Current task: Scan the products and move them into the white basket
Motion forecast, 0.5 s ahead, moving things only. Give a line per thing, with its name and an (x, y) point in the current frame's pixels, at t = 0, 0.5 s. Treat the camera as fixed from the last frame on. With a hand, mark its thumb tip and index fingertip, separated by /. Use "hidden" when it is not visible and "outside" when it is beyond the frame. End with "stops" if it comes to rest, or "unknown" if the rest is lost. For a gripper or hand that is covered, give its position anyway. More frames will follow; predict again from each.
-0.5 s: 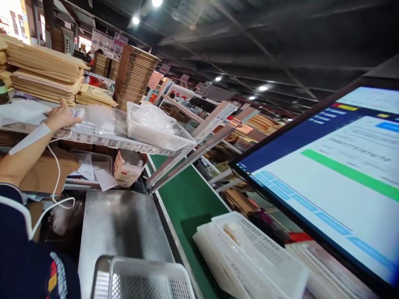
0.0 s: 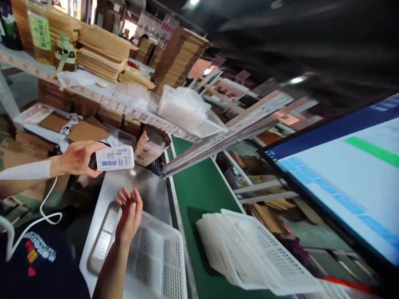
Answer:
small white product box with blue text: (114, 159) (43, 232)
left hand: (99, 167)/(100, 145) (12, 249)/(40, 204)
right hand: (132, 212)/(132, 200) (64, 218)/(58, 217)

